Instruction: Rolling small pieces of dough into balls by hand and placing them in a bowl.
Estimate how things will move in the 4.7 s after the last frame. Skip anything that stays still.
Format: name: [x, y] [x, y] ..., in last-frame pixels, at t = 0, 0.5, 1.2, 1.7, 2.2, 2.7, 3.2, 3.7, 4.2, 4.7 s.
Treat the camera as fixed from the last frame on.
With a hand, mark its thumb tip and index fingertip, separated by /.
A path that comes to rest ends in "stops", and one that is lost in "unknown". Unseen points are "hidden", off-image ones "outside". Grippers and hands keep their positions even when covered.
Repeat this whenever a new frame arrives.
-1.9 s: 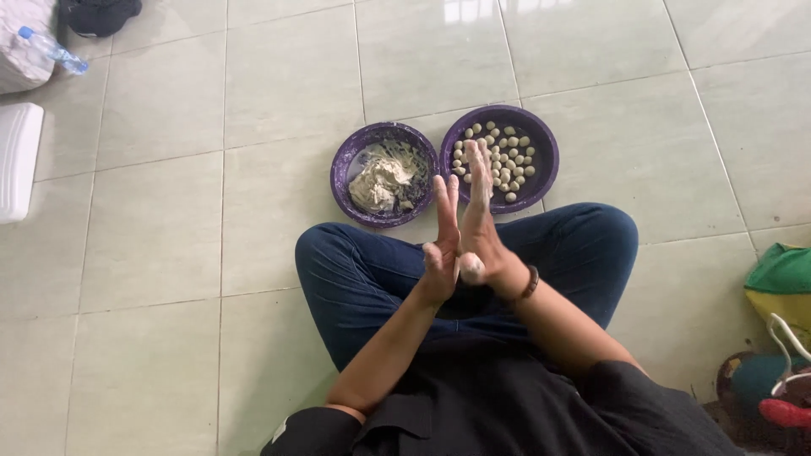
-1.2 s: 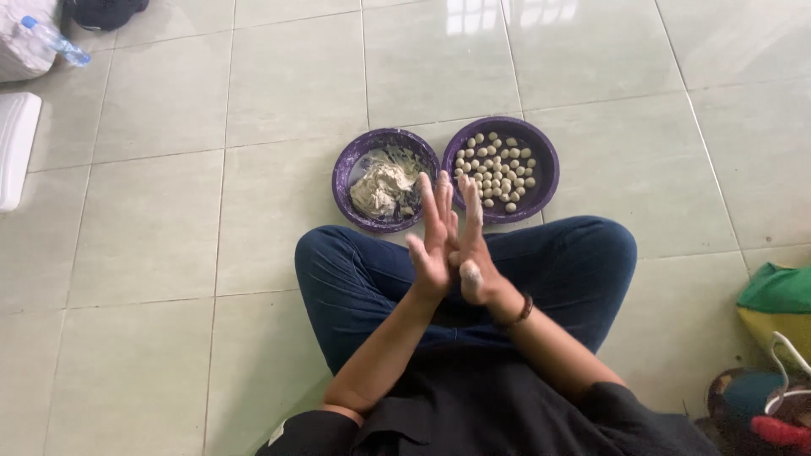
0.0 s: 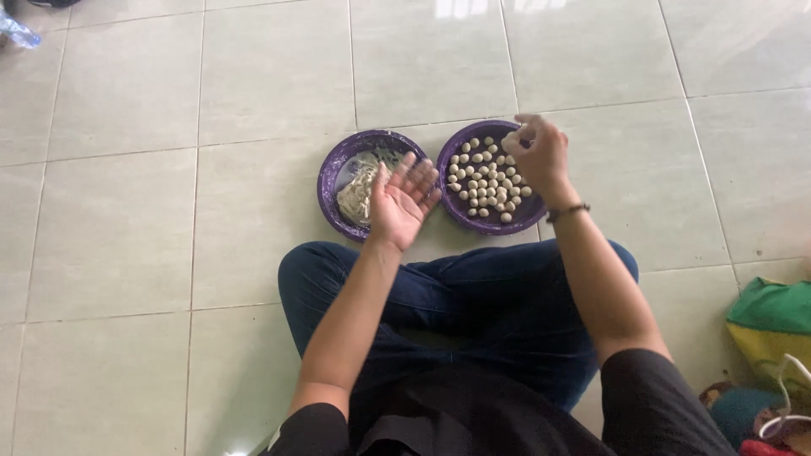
small dough ball: hidden hidden hidden hidden hidden hidden [422, 169] [417, 193] [413, 195] [409, 193]
left hand: [378, 165]/[410, 154] [376, 169]/[366, 148] [371, 182]/[375, 183] [369, 179]/[372, 180] [365, 179]/[368, 181] [363, 178]/[367, 181] [378, 183]/[372, 164] [387, 149]/[437, 151] [384, 154]/[439, 151] [377, 152]/[428, 143]
right hand: [510, 139]/[514, 122] [501, 152]/[492, 143] [384, 187]/[387, 181] [453, 209]/[461, 203] [401, 185]/[397, 175] [387, 183]/[388, 182] [434, 168]/[426, 163] [427, 200]/[416, 184] [415, 208]/[410, 191] [417, 195]/[411, 185]

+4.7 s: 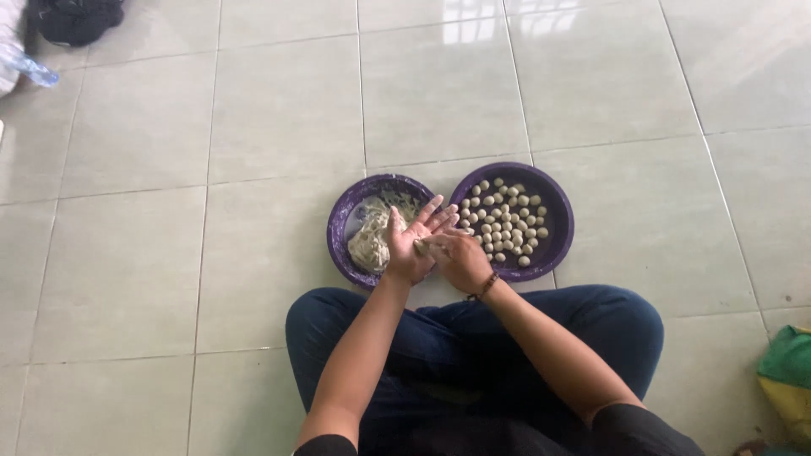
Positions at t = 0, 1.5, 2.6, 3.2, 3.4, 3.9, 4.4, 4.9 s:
left hand: [390, 207]/[440, 196] [392, 241]/[431, 185] [424, 255]/[455, 204] [405, 240]/[430, 203] [404, 236]/[430, 199] [418, 242]/[445, 189] [435, 264]/[456, 209] [417, 260]/[430, 192]
right hand: [430, 249]/[423, 239] [435, 275]/[455, 209] [439, 263]/[450, 193] [445, 258]/[456, 200] [434, 303]/[437, 231] [439, 274]/[443, 201] unknown

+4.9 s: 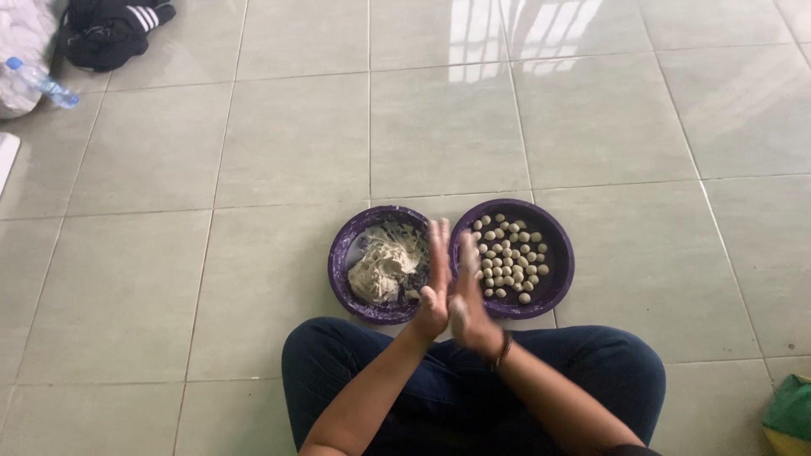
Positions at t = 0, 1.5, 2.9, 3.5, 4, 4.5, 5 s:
small dough ball: hidden hidden hidden hidden [483, 404] [475, 420] [489, 416]
left hand: [420, 288]/[436, 220] [453, 286]/[464, 226] [437, 304]/[451, 232] [427, 373]/[447, 284] [465, 424]/[472, 315] [440, 423]/[456, 306] [454, 434]/[472, 320]

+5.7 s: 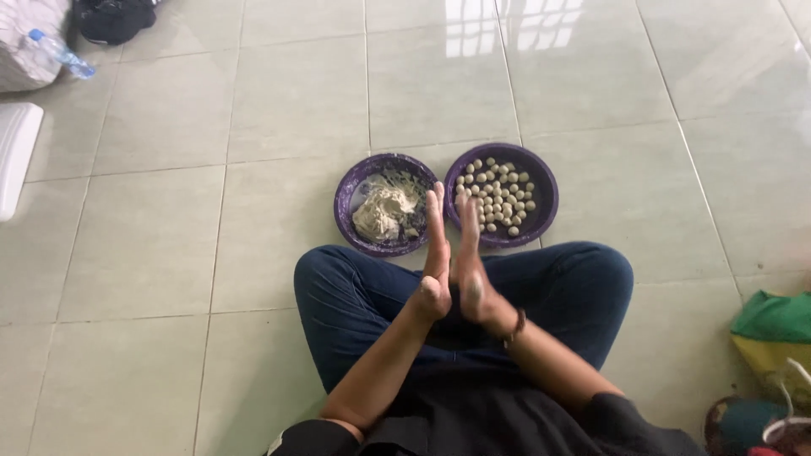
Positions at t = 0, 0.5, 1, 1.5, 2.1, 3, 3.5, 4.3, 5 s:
small dough ball: [452, 275] [468, 280] [454, 279] [468, 288] [454, 292] [467, 282] [456, 296] [463, 280] [463, 281]
left hand: [425, 291]/[432, 195] [440, 293]/[454, 206] unknown
right hand: [490, 271]/[494, 187] [488, 294]/[494, 203] [456, 288]/[459, 206] [486, 315]/[487, 222] [448, 322]/[480, 230] unknown

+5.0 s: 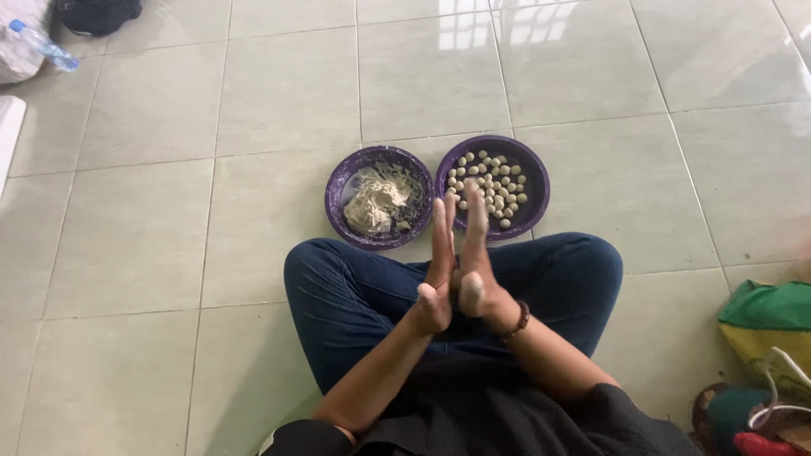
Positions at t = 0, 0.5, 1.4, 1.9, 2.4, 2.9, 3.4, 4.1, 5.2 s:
small dough ball: [456, 275] [458, 277] [450, 284] [459, 272] [453, 270] [437, 263] [520, 176] [510, 178] hidden
left hand: [414, 288]/[445, 200] [432, 280]/[448, 196] unknown

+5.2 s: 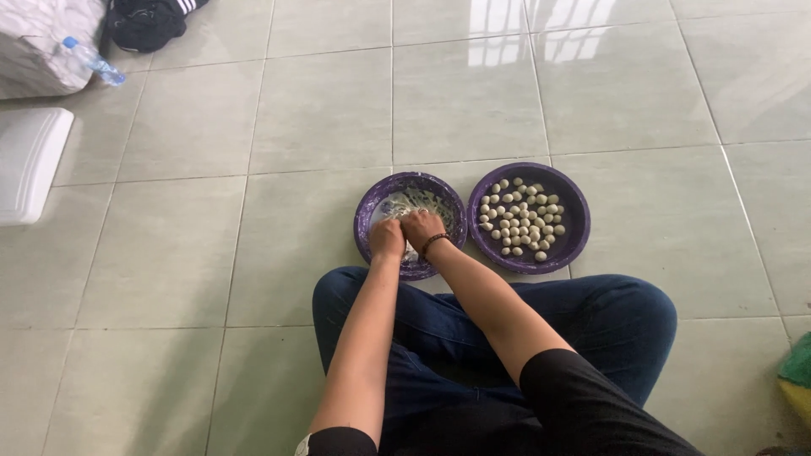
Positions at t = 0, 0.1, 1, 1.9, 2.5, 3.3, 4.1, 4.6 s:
small dough ball: hidden hidden [480, 232] [471, 246] [464, 255] hidden hidden hidden
left hand: [394, 225]/[399, 231] [393, 225]/[397, 231] [396, 226]/[394, 228] [474, 260]/[468, 242] [459, 235]/[465, 228] [470, 254]/[499, 231] [456, 271]/[486, 229] [473, 304]/[501, 245]
right hand: [410, 226]/[412, 227] [410, 226]/[412, 227] [475, 244]/[473, 230] [471, 251]/[475, 243] [462, 259]/[465, 252] [506, 294]/[500, 228] [500, 380]/[493, 282] [497, 339]/[529, 272]

